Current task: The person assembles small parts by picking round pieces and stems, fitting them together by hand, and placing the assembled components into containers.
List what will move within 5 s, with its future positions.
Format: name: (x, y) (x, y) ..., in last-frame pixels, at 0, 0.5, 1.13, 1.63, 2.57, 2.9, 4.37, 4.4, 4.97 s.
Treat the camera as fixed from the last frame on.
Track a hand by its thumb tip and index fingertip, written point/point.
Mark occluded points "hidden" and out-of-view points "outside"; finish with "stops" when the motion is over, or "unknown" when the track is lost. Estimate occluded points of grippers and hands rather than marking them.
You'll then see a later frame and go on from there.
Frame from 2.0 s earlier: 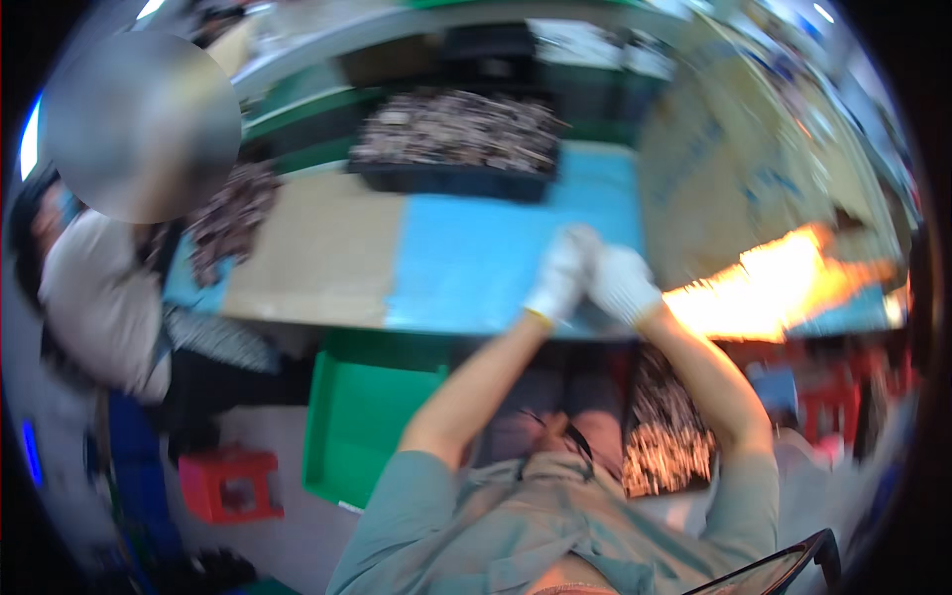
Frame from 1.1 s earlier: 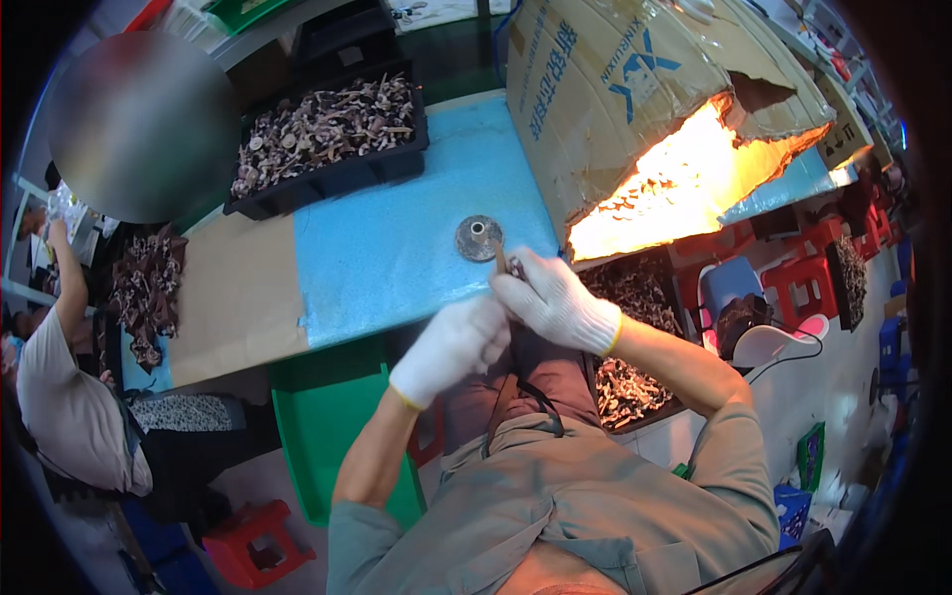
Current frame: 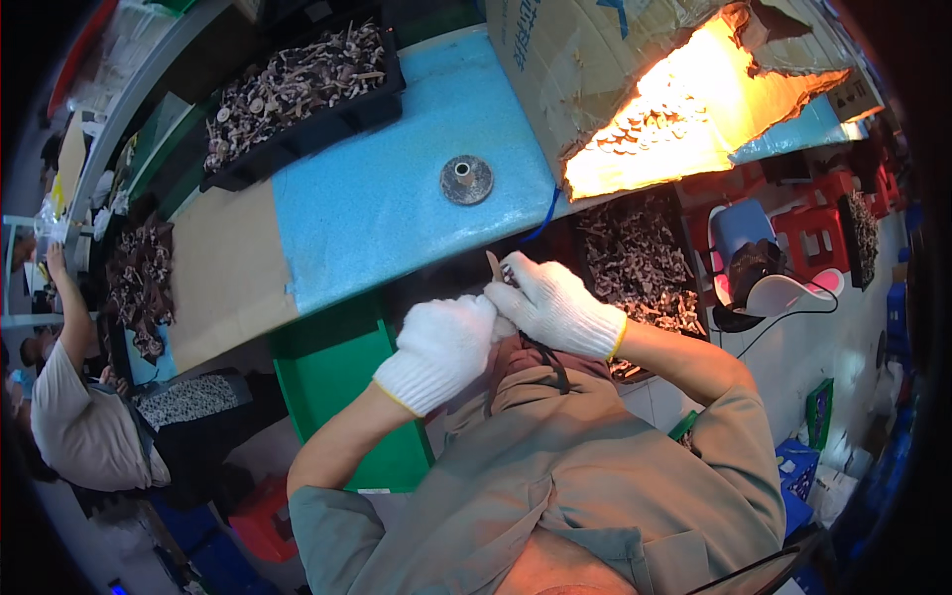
small brown plastic figurine: (503, 274) (515, 264) (518, 255) (511, 265) hidden hidden hidden hidden hidden
left hand: (493, 330)/(476, 319) (486, 283)/(518, 324) (489, 275)/(502, 272) (505, 286)/(497, 253) (371, 149)/(374, 166) (396, 178)/(389, 181) (416, 178)/(414, 160) (417, 180)/(416, 162) (449, 186)/(431, 162)
right hand: (493, 292)/(511, 282) (508, 278)/(509, 257) (509, 251)/(517, 249) (511, 242)/(504, 249) (548, 276)/(539, 280) (643, 208)/(632, 212) (500, 196)/(496, 196) (484, 181)/(481, 181) (503, 230)/(501, 216)

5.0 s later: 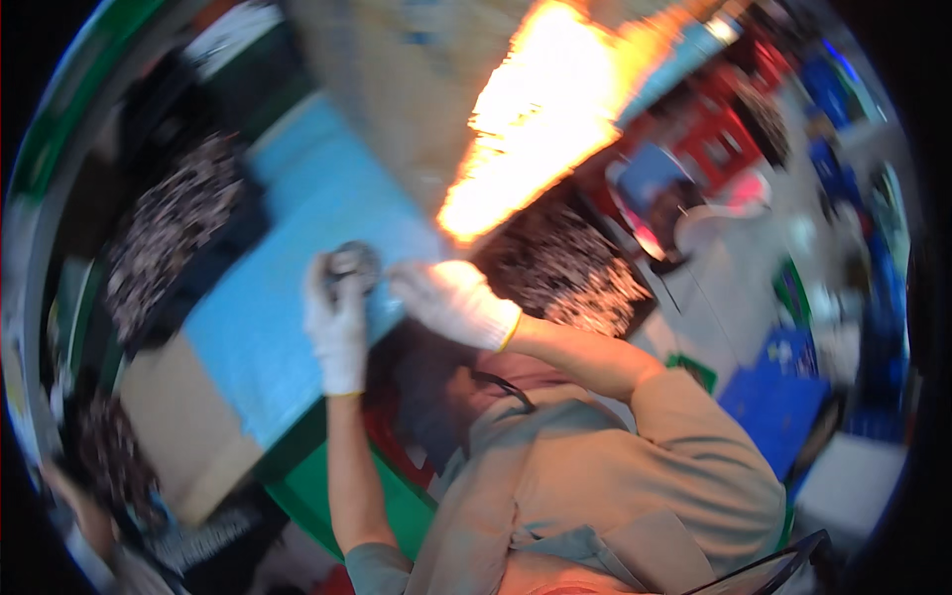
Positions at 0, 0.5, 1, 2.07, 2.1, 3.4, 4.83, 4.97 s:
small tan round disc: hidden (333, 264) (335, 267) (353, 257) (353, 257) hidden hidden hidden
small brown plastic figurine: hidden hidden (590, 240) (414, 270) (402, 262) hidden hidden hidden
left hand: (348, 278)/(322, 257) (318, 283)/(302, 263) (320, 283)/(310, 265) (390, 323)/(360, 298) (378, 311)/(343, 288) (339, 229)/(352, 217) (293, 275)/(281, 266) (297, 276)/(285, 265)
right hand: (417, 299)/(409, 285) (606, 279)/(609, 265) (588, 251)/(590, 246) (410, 306)/(414, 275) (395, 288)/(403, 257) (379, 258)/(380, 240) (497, 92)/(502, 89) (479, 90)/(478, 86)

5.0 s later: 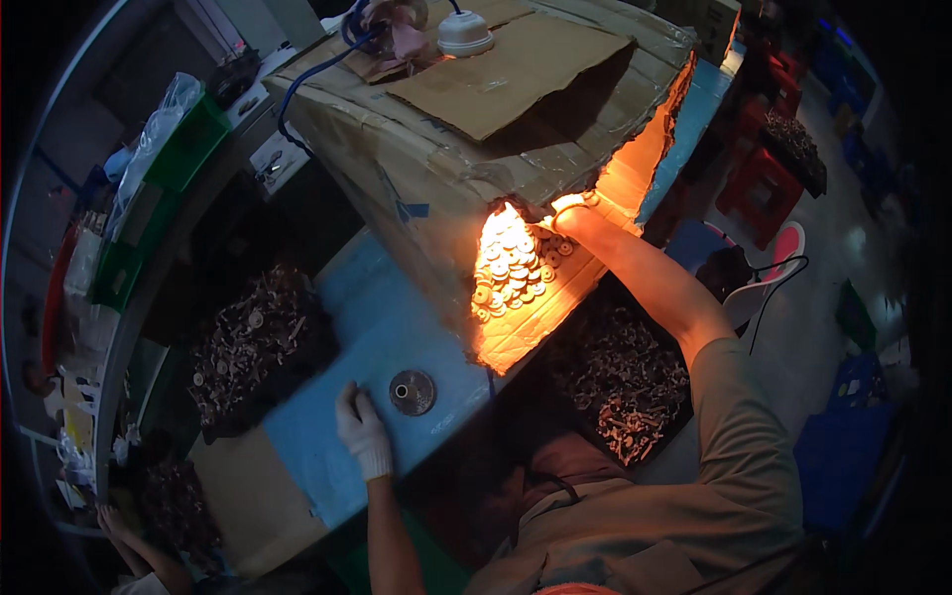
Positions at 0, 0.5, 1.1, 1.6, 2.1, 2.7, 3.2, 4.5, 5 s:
left hand: (361, 395)/(351, 385) (360, 395)/(354, 383) (384, 400)/(377, 383) (386, 406)/(371, 388) (382, 409)/(369, 393) (376, 423)/(372, 408) (387, 420)/(384, 405) (375, 407)/(365, 392) (393, 432)/(385, 414)
right hand: (502, 214)/(503, 207) (522, 213)/(520, 197) (402, 381)/(405, 379) (418, 411)/(422, 398) (609, 373)/(610, 361) (489, 413)/(486, 402) (476, 462)/(465, 456) (671, 367)/(679, 358) (671, 352)/(663, 358)

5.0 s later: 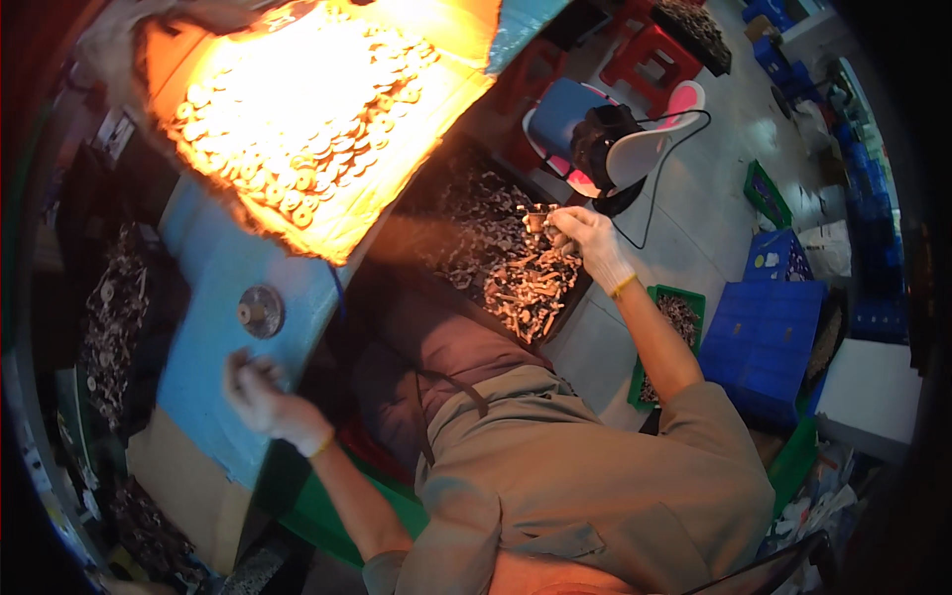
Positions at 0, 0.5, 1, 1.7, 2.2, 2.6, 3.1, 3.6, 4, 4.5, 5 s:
small brown plastic figurine: (541, 222) (372, 342) (254, 286) (246, 298) (239, 308) (174, 317) (132, 256) hidden hidden hidden hidden
left hand: (256, 362)/(245, 344) (371, 354)/(359, 325) (276, 303)/(255, 290) (222, 290)/(234, 273) (243, 329)/(260, 314) (164, 331)/(169, 319) (131, 265)/(124, 257) (166, 317)/(156, 303) (217, 348)/(237, 353) (226, 332)/(238, 344) (225, 335)/(237, 342)
right hand: (558, 215)/(549, 223) (385, 342)/(368, 289) (238, 300)/(255, 266) (278, 285)/(274, 270) (259, 318)/(235, 310) (292, 330)/(297, 310) (430, 293)/(431, 295) (499, 260)/(502, 256) (461, 151)/(461, 154) (381, 90)/(394, 80) (336, 86)/(337, 78)

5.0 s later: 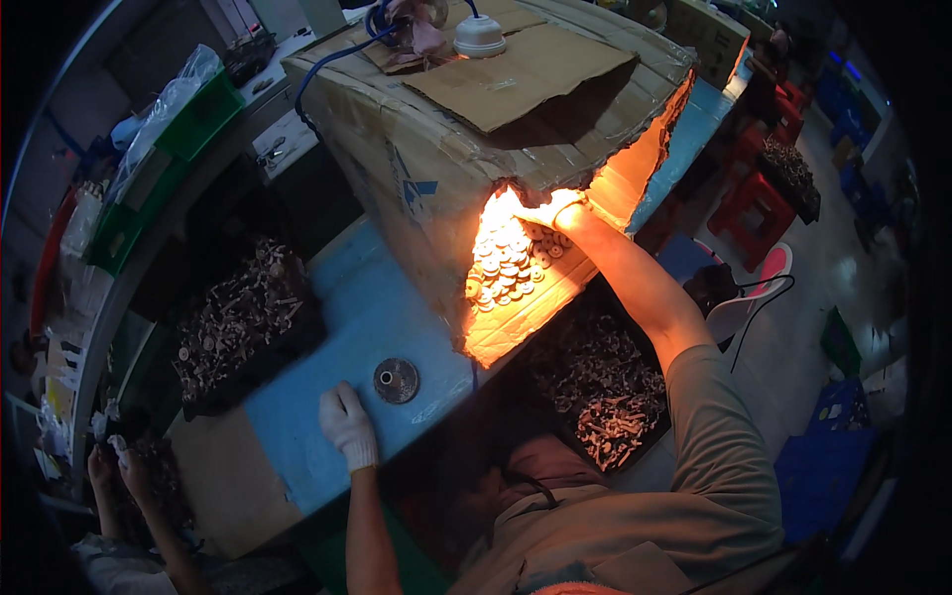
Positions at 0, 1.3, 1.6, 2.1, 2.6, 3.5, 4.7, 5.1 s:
left hand: (344, 383)/(350, 393) (399, 388)/(383, 363) (398, 372)/(388, 360) (379, 374)/(366, 360) (391, 374)/(378, 361) (398, 368)/(383, 354) (378, 347)/(386, 333) (363, 348)/(375, 335)
right hand: (497, 207)/(496, 198) (389, 373)/(394, 358) (512, 419)/(514, 410) (645, 403)/(653, 396) (624, 410)/(630, 403) (507, 391)/(499, 388) (418, 369)/(419, 356) (395, 363)/(396, 349)

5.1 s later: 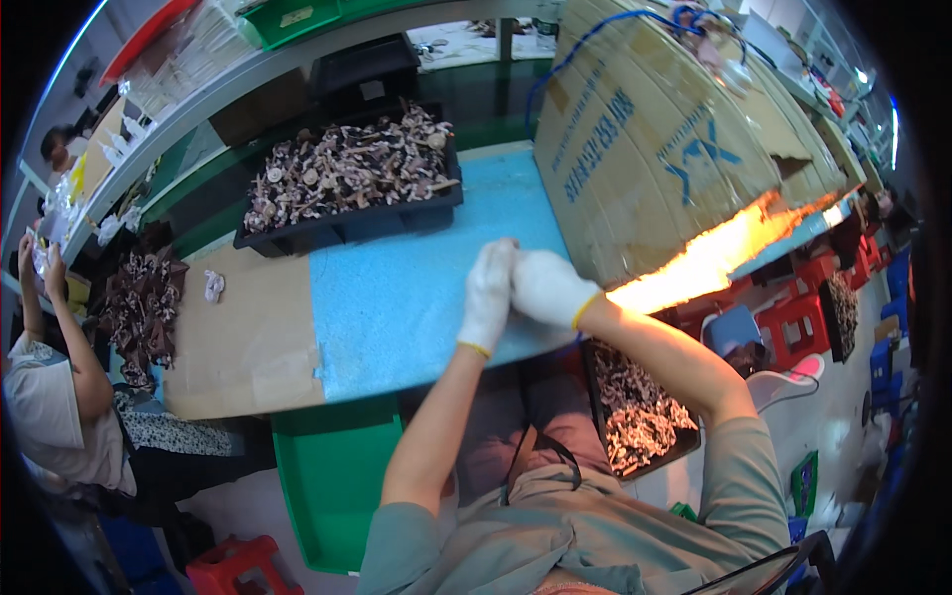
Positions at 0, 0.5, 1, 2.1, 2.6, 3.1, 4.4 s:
left hand: (506, 248)/(513, 244) (524, 301)/(519, 285) (403, 135)/(400, 141) (469, 283)/(472, 267) (475, 275)/(475, 261) (509, 278)/(514, 264) (499, 283)/(487, 266)
right hand: (516, 279)/(519, 267) (526, 278)/(519, 290) (591, 375)/(585, 375) (649, 216)/(649, 212) (672, 213)/(671, 212) (547, 285)/(542, 280) (661, 433)/(663, 434)

